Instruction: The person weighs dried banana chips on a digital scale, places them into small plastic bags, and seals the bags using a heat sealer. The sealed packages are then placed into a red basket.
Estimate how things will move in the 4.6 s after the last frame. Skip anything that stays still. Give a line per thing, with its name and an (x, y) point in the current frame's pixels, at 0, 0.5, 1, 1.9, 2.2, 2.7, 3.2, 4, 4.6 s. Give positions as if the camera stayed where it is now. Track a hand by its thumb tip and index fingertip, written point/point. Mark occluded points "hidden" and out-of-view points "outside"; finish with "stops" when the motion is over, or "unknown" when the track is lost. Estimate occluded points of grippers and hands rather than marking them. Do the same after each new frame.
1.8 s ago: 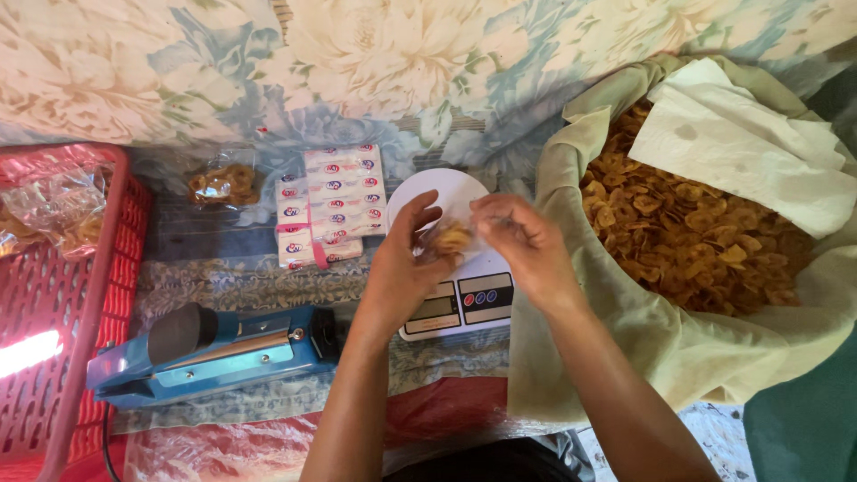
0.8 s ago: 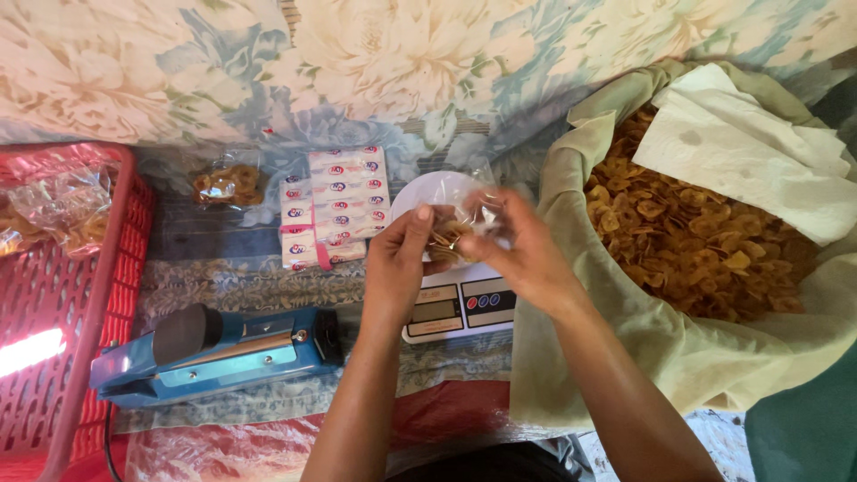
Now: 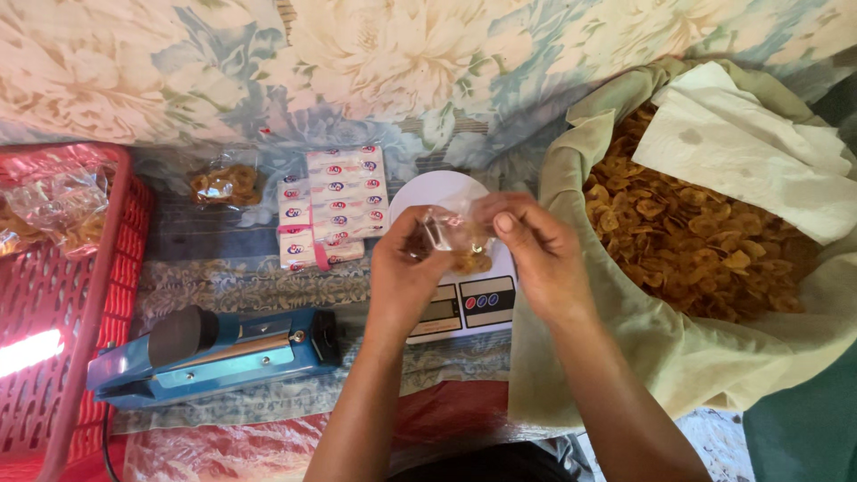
small clear plastic bag of banana chips: (462, 241) (465, 237) (454, 234) (457, 226) (462, 227) (460, 229) (460, 219) (457, 226) (456, 225)
round banana chip: hidden hidden hidden hidden (472, 194) (493, 244) (510, 283) (521, 273) (462, 205)
left hand: (459, 245)/(448, 217) (473, 250)/(453, 212) (471, 249)/(459, 213) (459, 245)/(443, 201) (464, 249)/(448, 206) (459, 246)/(447, 205) (455, 234)/(438, 197) (436, 211)/(435, 197) (442, 216)/(442, 200)
right hand: (496, 223)/(489, 217) (499, 231)/(511, 216) (489, 232)/(487, 218) (639, 177)/(643, 173) (483, 199)/(486, 183) (496, 214)/(491, 214) (521, 261)/(521, 250) (524, 281)/(534, 270) (480, 208)/(478, 195)

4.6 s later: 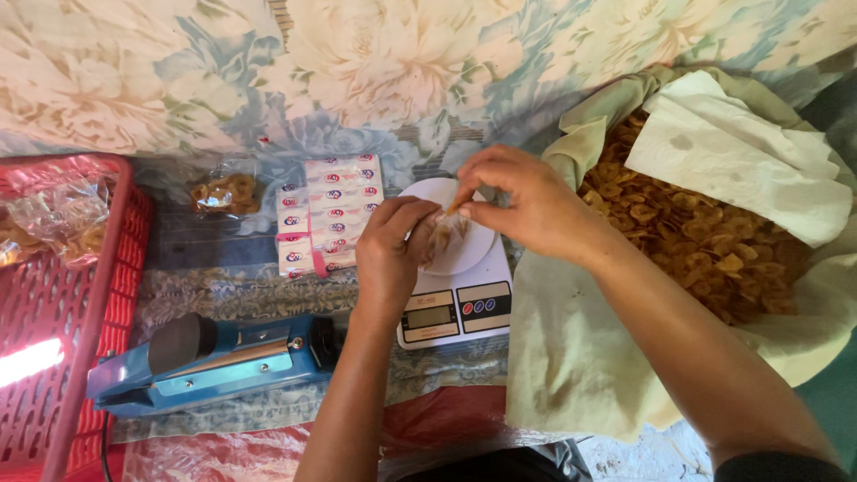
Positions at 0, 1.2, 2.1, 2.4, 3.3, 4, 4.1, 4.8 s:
small clear plastic bag of banana chips: (446, 230) (440, 240) (446, 243) (450, 243) (469, 231) (466, 236) stops
left hand: (432, 221)/(432, 205) (428, 226)/(430, 213) (430, 242)/(425, 215) (430, 224)/(425, 217) (438, 210)/(434, 202) stops
right hand: (468, 213)/(466, 200) (481, 231)/(473, 221) (481, 260)/(471, 247) (488, 261)/(471, 251) (507, 209)/(495, 201) (650, 209)/(649, 196) (624, 198)/(623, 187) (490, 232)/(492, 220)

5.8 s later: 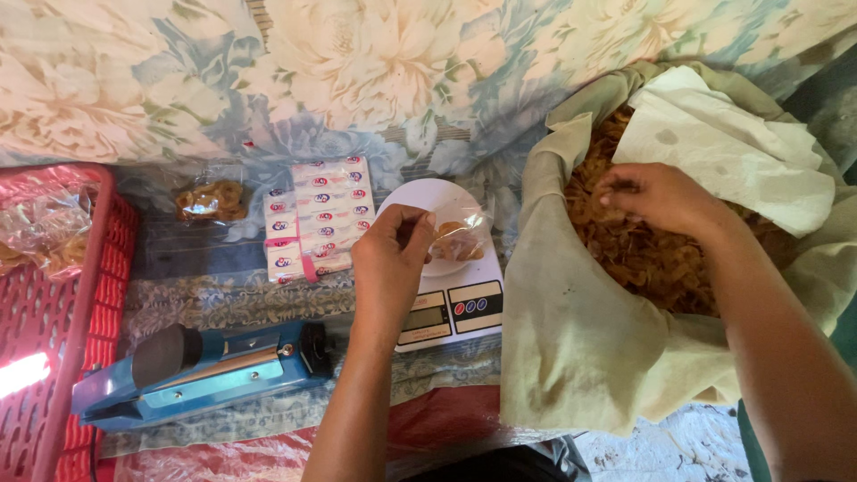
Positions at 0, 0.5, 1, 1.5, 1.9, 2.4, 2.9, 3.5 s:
right hand: (601, 202)/(599, 190) (593, 213)/(589, 195) (486, 215)/(487, 200) (470, 212)/(458, 198) (589, 197)/(585, 177) (611, 171)/(614, 164) (458, 237)/(460, 230) (593, 186)/(596, 167)

